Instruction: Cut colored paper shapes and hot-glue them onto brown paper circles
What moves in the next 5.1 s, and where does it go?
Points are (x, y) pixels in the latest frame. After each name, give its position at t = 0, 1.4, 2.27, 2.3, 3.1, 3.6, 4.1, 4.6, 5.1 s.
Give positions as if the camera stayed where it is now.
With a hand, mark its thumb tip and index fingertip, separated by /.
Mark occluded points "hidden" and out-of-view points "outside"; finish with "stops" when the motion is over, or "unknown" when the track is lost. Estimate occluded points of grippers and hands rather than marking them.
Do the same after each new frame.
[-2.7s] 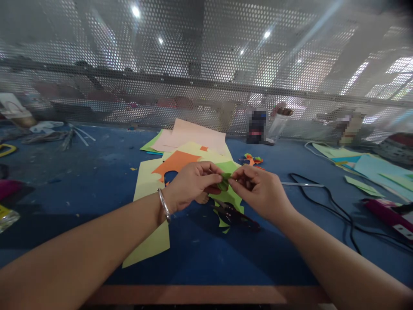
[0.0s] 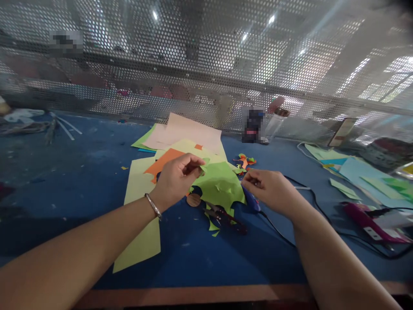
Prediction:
small green paper leaf: (202, 170) (199, 169) (205, 164) (205, 164) (201, 161) (203, 162) (203, 162) (202, 162) (200, 155)
blue hot glue gun: (250, 197) (277, 144) (315, 129) (314, 129) (245, 166) (243, 167) (244, 168) (244, 168) (241, 164)
left hand: (202, 170)/(204, 165) (199, 174)/(198, 172) (202, 172)/(200, 169) (202, 172)/(200, 169) (197, 167)/(196, 164) (198, 168)/(198, 166) (198, 168)/(198, 166) (197, 168)/(197, 166) (199, 162)/(194, 156)
right hand: (244, 183)/(247, 189) (279, 154)/(282, 156) (307, 149)/(303, 148) (304, 149)/(301, 149) (238, 178)/(241, 188) (236, 180)/(241, 189) (237, 179)/(244, 190) stops

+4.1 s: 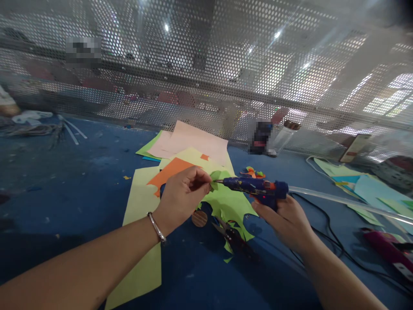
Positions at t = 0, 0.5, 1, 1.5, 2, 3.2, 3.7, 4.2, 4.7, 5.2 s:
small green paper leaf: (216, 180) (215, 179) (213, 173) (213, 176) (228, 204) (220, 198) (214, 197) (221, 199) (224, 198) (227, 197)
blue hot glue gun: (261, 189) (260, 188) (255, 183) (239, 196) hidden (241, 203) stops
small orange paper flower: (296, 209) (296, 209) (296, 209) (296, 209) (296, 209) (283, 201) hidden hidden hidden hidden
left hand: (210, 186)/(210, 184) (209, 186)/(209, 184) (211, 180)/(206, 173) (215, 182)/(209, 171) (230, 204)/(223, 200) (218, 201)/(218, 200) (216, 199)/(211, 198) (220, 202)/(216, 201) (223, 202)/(222, 194) (225, 204)/(224, 193)
right hand: (253, 201)/(260, 214) (253, 201)/(261, 214) (249, 198)/(262, 211) (242, 201)/(259, 219) (238, 212)/(231, 201) (282, 208)/(280, 208) (253, 173)/(250, 162) (225, 209)/(220, 200) (231, 204)/(226, 198) (232, 206)/(228, 204)

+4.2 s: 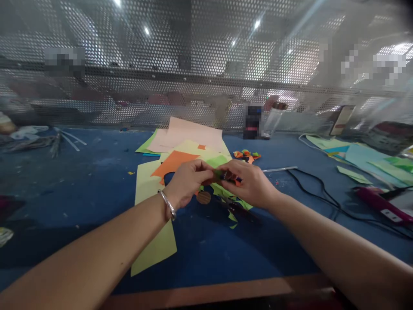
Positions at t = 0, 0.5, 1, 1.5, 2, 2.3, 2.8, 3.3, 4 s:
small green paper leaf: (217, 173) (220, 172) (222, 169) (225, 165) (223, 169) (223, 169) (226, 169) stops
left hand: (217, 175)/(214, 175) (220, 174)/(218, 168) (221, 175)/(219, 166) (223, 169)/(219, 163) (226, 165)/(222, 165) (225, 165)/(222, 162) (227, 167)/(225, 163) (228, 169)/(228, 164) (227, 168)/(225, 168)
right hand: (223, 181)/(217, 174) (227, 176)/(222, 172) (228, 177)/(225, 177) (228, 175)/(226, 177) (229, 177)/(224, 176) (225, 178)/(222, 172) (226, 176)/(225, 169) (226, 176)/(226, 169) (233, 171)/(228, 170)

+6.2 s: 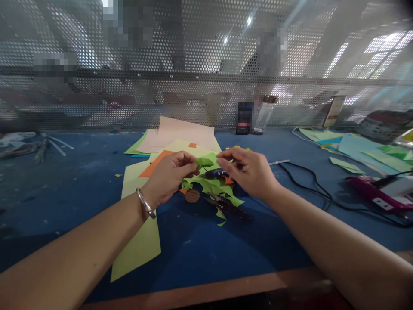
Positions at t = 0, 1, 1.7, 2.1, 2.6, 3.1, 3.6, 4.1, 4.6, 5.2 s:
small green paper leaf: (205, 162) (180, 145) (198, 160) (191, 157) (191, 163) (194, 167) (194, 167) (194, 168) (195, 169) (195, 163)
blue hot glue gun: (221, 175) (238, 142) (265, 114) (244, 132) (225, 155) (224, 158) (224, 158) (224, 158) (227, 156) (231, 157)
left hand: (201, 166)/(198, 164) (180, 148)/(176, 146) (197, 164)/(193, 161) (190, 159)/(184, 156) (189, 162)/(186, 163) (191, 165)/(190, 165) (191, 165)/(190, 166) (191, 166)/(190, 167) (192, 167)/(191, 166) (192, 160)/(190, 159)
right hand: (220, 161)/(218, 162) (242, 148)/(244, 150) (265, 124)/(257, 133) (239, 149)/(237, 151) (227, 167)/(236, 173) (226, 169)/(238, 172) (226, 169)/(239, 173) (227, 169)/(239, 173) (229, 168)/(240, 173) (225, 163)/(231, 174)

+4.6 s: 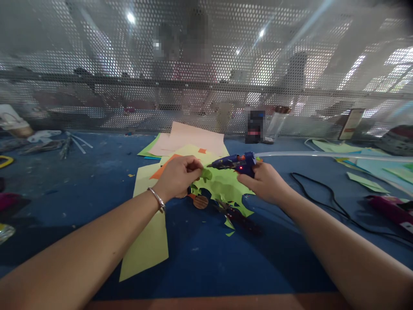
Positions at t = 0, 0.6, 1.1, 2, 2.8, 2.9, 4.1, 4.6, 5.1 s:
small green paper leaf: (206, 174) (207, 168) (212, 169) (221, 177) (238, 162) (242, 157) (239, 156) stops
blue hot glue gun: (239, 164) (242, 164) (239, 181) hidden (237, 179) stops
left hand: (203, 172)/(203, 171) (204, 165)/(203, 164) (208, 166)/(204, 168) (221, 181)/(213, 172) (211, 176)/(210, 169) (210, 175)/(209, 169) (206, 173)/(207, 171) (205, 172)/(207, 171) (195, 166)/(197, 167)
right hand: (240, 175)/(252, 182) (236, 171)/(242, 182) (238, 171)/(252, 181) (224, 177)/(230, 191) (238, 166)/(244, 173) (242, 159)/(247, 168) (252, 158)/(250, 158) (248, 162)/(246, 164) (242, 158)/(238, 156)

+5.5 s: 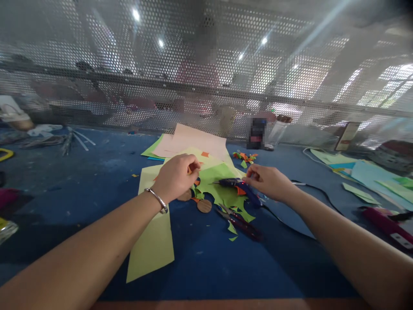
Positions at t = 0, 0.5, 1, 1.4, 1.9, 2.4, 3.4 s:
blue hot glue gun: (241, 185) (244, 186) (255, 184) (255, 182) (262, 192) stops
green paper sheet with cutouts: (221, 184) (222, 184) (209, 163) (197, 138) (242, 163) (238, 172) (163, 151)
orange paper sheet with cutouts: (176, 169) (176, 169) (178, 166) (179, 163) (197, 190) stops
left hand: (197, 171)/(199, 171) (204, 181)/(201, 177) (185, 151)/(181, 152) (171, 138)/(166, 139) (211, 157)/(206, 157) (220, 180)/(221, 180) (170, 159)/(154, 143)
right hand: (244, 179)/(249, 181) (248, 192)/(249, 185) (257, 188)/(258, 183) (255, 182)/(257, 181) (247, 179)/(251, 193) (249, 186)/(264, 200) (242, 228)/(249, 226)

